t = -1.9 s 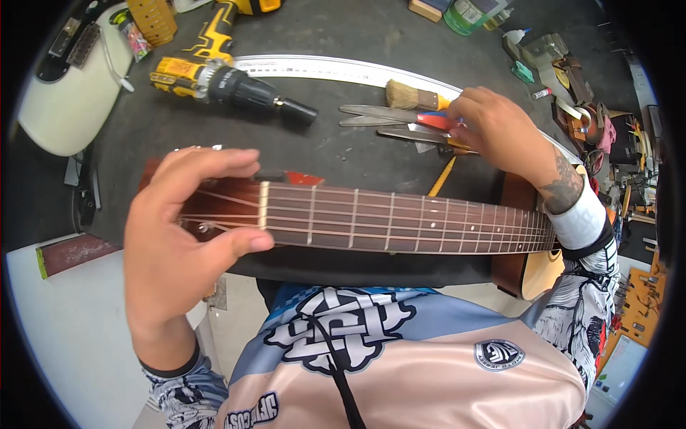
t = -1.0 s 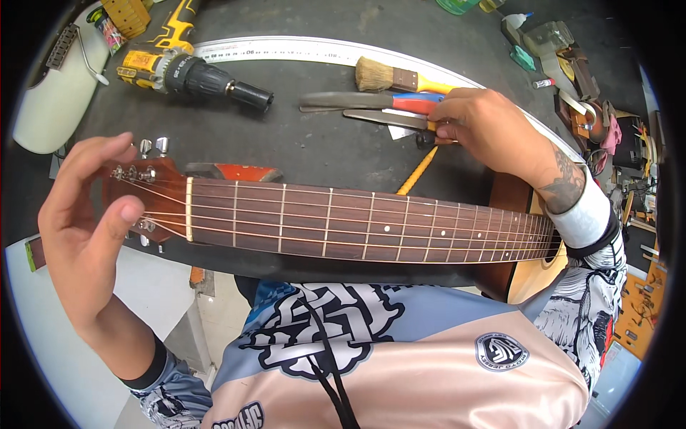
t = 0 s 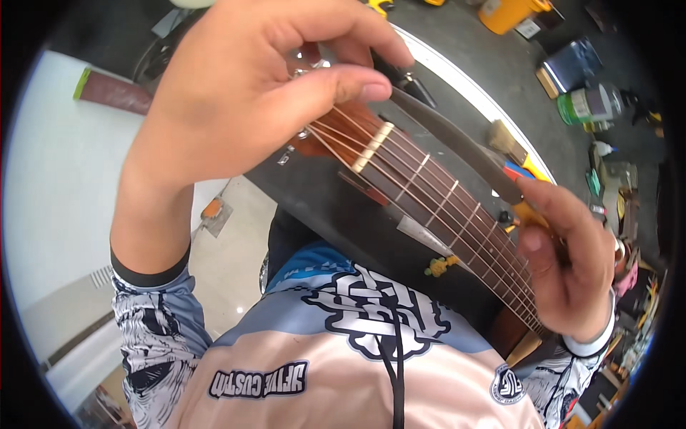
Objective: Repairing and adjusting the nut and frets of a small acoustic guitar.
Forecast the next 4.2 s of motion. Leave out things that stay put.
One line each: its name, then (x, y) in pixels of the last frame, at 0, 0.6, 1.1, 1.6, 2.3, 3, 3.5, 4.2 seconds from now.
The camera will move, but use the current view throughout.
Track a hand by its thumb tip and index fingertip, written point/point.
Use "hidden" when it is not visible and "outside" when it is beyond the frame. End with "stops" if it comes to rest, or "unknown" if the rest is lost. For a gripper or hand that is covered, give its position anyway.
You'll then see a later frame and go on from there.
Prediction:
thin metal file with orange-yellow handle: (485, 168) (434, 213) (437, 222) (434, 224) (428, 238) (441, 241) (455, 229) (418, 239)
left hand: (358, 96)/(395, 71) (345, 187)/(357, 147) (350, 190)/(362, 165) (345, 190)/(361, 165) (335, 195)/(347, 164) (320, 163)/(335, 142) (323, 157)/(342, 142) (168, 54)/(197, 17)
right hand: (536, 228)/(527, 181) (507, 278)/(503, 251) (499, 276)/(491, 252) (498, 279)/(489, 249) (496, 275)/(485, 258) (489, 273)/(539, 209) (490, 273)/(525, 218) (494, 279)/(482, 265)

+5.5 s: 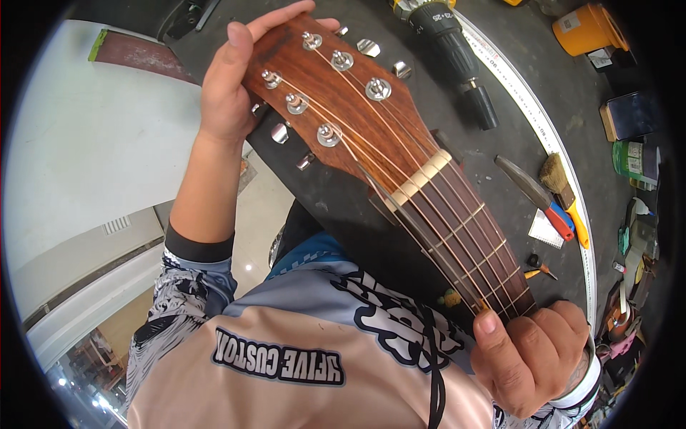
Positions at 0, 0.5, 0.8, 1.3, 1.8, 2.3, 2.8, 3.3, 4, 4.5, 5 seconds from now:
thin metal file with orange-yellow handle: (438, 261) (429, 247) (444, 265) (433, 256) (426, 244) (423, 241) (443, 264) (446, 268) (441, 266) (442, 264) (424, 247)
right hand: (505, 324)/(489, 307) (494, 311)/(476, 296) (508, 326)/(492, 313) (497, 319)/(483, 302) (492, 317)/(472, 293) (486, 313)/(476, 296) (501, 325)/(488, 312) (503, 331)/(486, 318) (502, 331)/(492, 320) (500, 334)/(484, 317) (490, 333)/(467, 302)

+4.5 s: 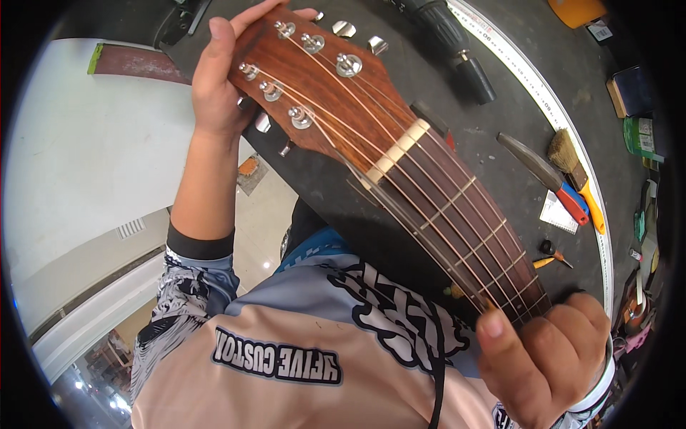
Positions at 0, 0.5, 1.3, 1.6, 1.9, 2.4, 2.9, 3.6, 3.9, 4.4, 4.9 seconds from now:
thin metal file with orange-yellow handle: (434, 249) (410, 229) (411, 219) (410, 212) (412, 210) (416, 210) (446, 215) (459, 224) (432, 190) (440, 199) (451, 222)
left hand: (194, 28)/(278, 1) (194, 26)/outside (214, 28)/(275, 2) (251, 31)/(279, 13) (252, 31)/(283, 23) (241, 33)/(276, 30) (246, 26)/(278, 28) (246, 25)/(278, 31) (243, 22)/(274, 31) (242, 25)/(265, 41) (241, 21)/(263, 34)
right hand: (503, 330)/(479, 309) (492, 328)/(456, 290) (481, 286)/(468, 265) (498, 285)/(473, 261) (499, 284)/(461, 254) (503, 288)/(455, 262) (511, 302)/(478, 279) (513, 312)/(490, 296) (501, 287)/(463, 259) (509, 296)/(473, 270) (511, 305)/(497, 296)

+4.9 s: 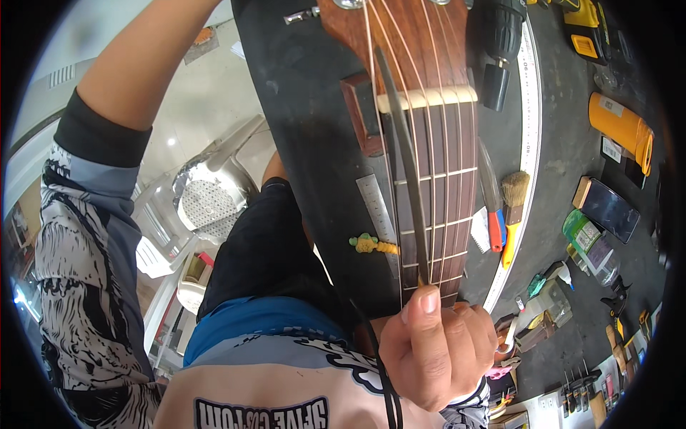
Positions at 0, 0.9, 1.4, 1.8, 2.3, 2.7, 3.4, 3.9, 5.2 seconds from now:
thin metal file with orange-yellow handle: (414, 193) (413, 155) (419, 174) (417, 196) (417, 160) (418, 161) (410, 149) (424, 196) (411, 169)
right hand: (429, 292)/(433, 283) (429, 272)/(423, 235) (429, 285)/(425, 260) (431, 296)/(424, 272) (430, 275)/(423, 241) (437, 275)/(428, 240) (429, 272)/(428, 238) (438, 289)/(433, 256) (426, 279)/(418, 245)

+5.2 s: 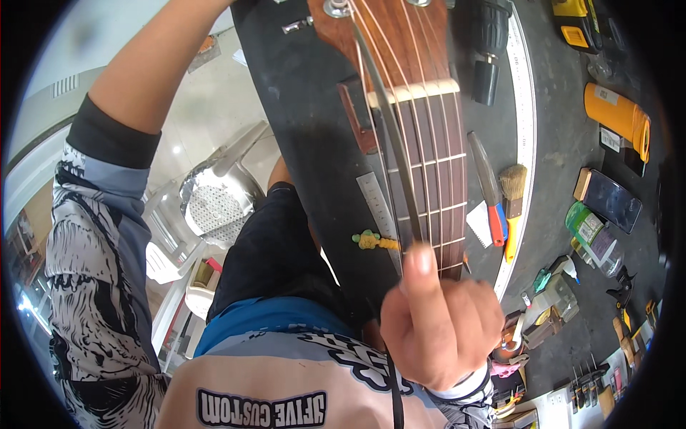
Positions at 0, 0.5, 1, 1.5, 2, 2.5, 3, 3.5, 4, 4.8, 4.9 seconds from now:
thin metal file with orange-yellow handle: (403, 161) (395, 139) (397, 139) (398, 142) (534, 262) (513, 224) stops
left hand: outside outside outside outside outside outside (220, 153)/(228, 131) (253, 144)/(268, 129) (193, 116)/(210, 108) (371, 40)/(403, 60) (379, 42)/(403, 61)
right hand: (427, 272)/(415, 237) (412, 257)/(406, 227) (408, 256)/(409, 225) (435, 268)/(421, 225) (506, 298)/(541, 281) (485, 262)/(515, 242) (485, 300)/(511, 285) (461, 315)/(495, 298) (377, 273)/(414, 271) (396, 226)/(429, 225) (400, 225)/(429, 226)

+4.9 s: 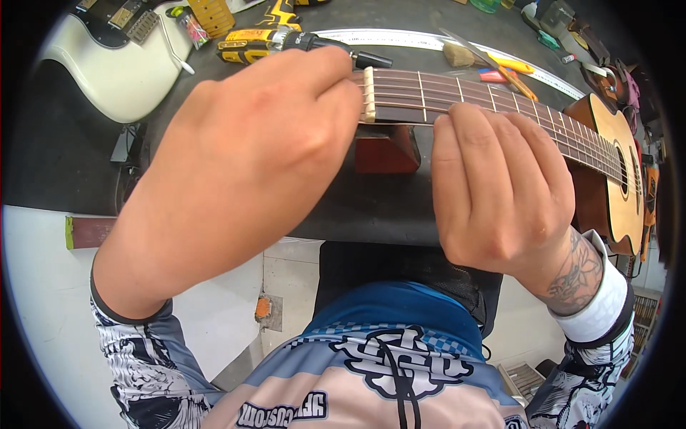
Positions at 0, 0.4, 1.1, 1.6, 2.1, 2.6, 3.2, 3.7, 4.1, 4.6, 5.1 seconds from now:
small flat metal gauge: hidden hidden hidden hidden hidden hidden (624, 198) (622, 181) (616, 148) outside outside
left hand: (319, 122)/(333, 106) (323, 122)/(327, 109) (288, 127)/(300, 98) (179, 167)/(166, 149) (153, 191)/(154, 178) (147, 170)/(150, 172) (149, 135)/(144, 140) (176, 124)/(178, 128) outside unknown
right hand: (464, 145)/(460, 115) (462, 133)/(456, 106) (569, 146)/(570, 131) (593, 96)/(592, 91) (552, 97)/(544, 88) (643, 151)/(643, 152) (625, 203)/(627, 211) (636, 210)/(632, 208) unknown

